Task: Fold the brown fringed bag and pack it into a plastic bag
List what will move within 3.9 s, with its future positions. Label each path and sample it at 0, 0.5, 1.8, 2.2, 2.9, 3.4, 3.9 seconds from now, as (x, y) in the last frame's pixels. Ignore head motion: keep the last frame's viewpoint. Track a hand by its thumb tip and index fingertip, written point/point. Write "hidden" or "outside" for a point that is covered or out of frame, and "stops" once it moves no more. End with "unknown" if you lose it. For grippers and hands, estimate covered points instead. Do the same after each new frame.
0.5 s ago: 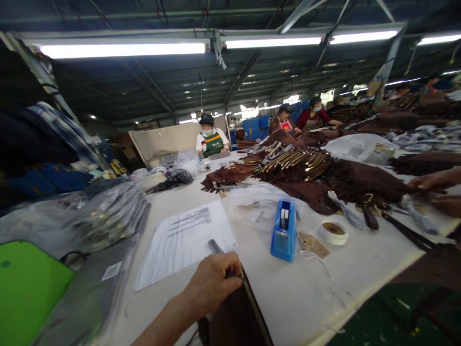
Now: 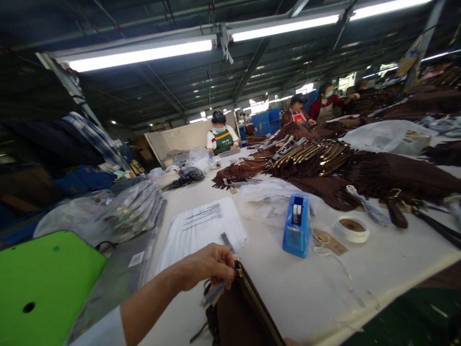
brown fringed bag: (241, 315) (228, 318) hidden hidden (245, 301) (228, 316) (227, 322)

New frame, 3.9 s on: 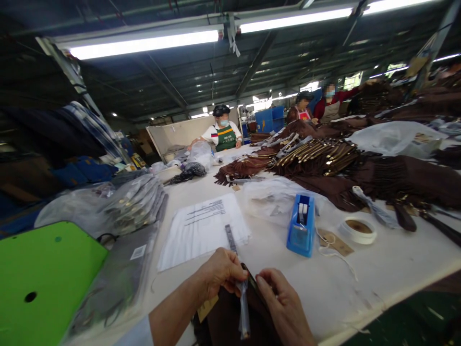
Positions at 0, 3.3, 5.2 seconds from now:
brown fringed bag: (232, 317) (244, 276) hidden
left hand: (249, 275)/(240, 272) (165, 281)/(170, 269) unknown
right hand: (255, 277)/(254, 287) (255, 259)/(266, 256) unknown

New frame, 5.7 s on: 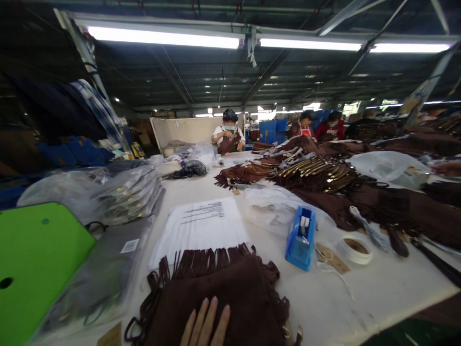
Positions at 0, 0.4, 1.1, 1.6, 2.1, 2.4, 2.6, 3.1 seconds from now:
brown fringed bag: hidden hidden (206, 303) (212, 304) (217, 306) (210, 308) (203, 310) (210, 309)

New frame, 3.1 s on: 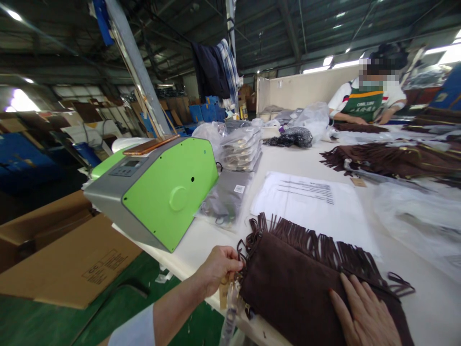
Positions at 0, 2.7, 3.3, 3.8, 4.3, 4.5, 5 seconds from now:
left hand: (243, 265)/(237, 262) (280, 266)/(281, 252) (260, 250)/(260, 249) (256, 244)/(259, 249) (286, 289)/(293, 286) (299, 297)/(303, 290) (273, 239)/(267, 235)
right hand: (353, 321)/(330, 293) (344, 313)/(326, 290) (355, 316)/(328, 291) stops

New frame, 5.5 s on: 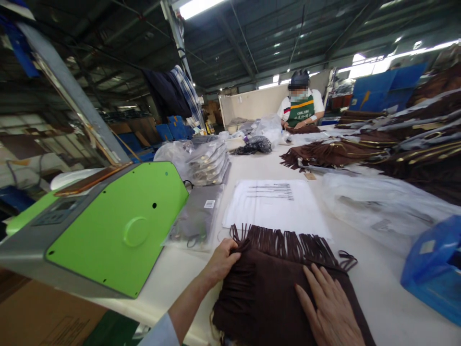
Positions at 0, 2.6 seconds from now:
brown fringed bag: (282, 293) (285, 260)
left hand: (239, 255)/(238, 254) (245, 230)/(251, 242)
right hand: (316, 303)/(297, 285) (351, 261)/(336, 267)

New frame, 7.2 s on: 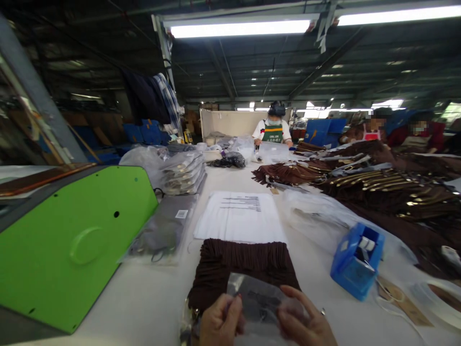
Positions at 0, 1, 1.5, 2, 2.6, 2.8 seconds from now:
small clear plastic packet: (259, 306) (244, 262) (246, 262) (246, 262) (246, 264) (248, 267)
left hand: (238, 293)/(238, 317) (246, 274)/(245, 258) (178, 335)/(174, 320) (146, 339)/(163, 317) (227, 290)/(229, 285) (202, 280)/(213, 274)

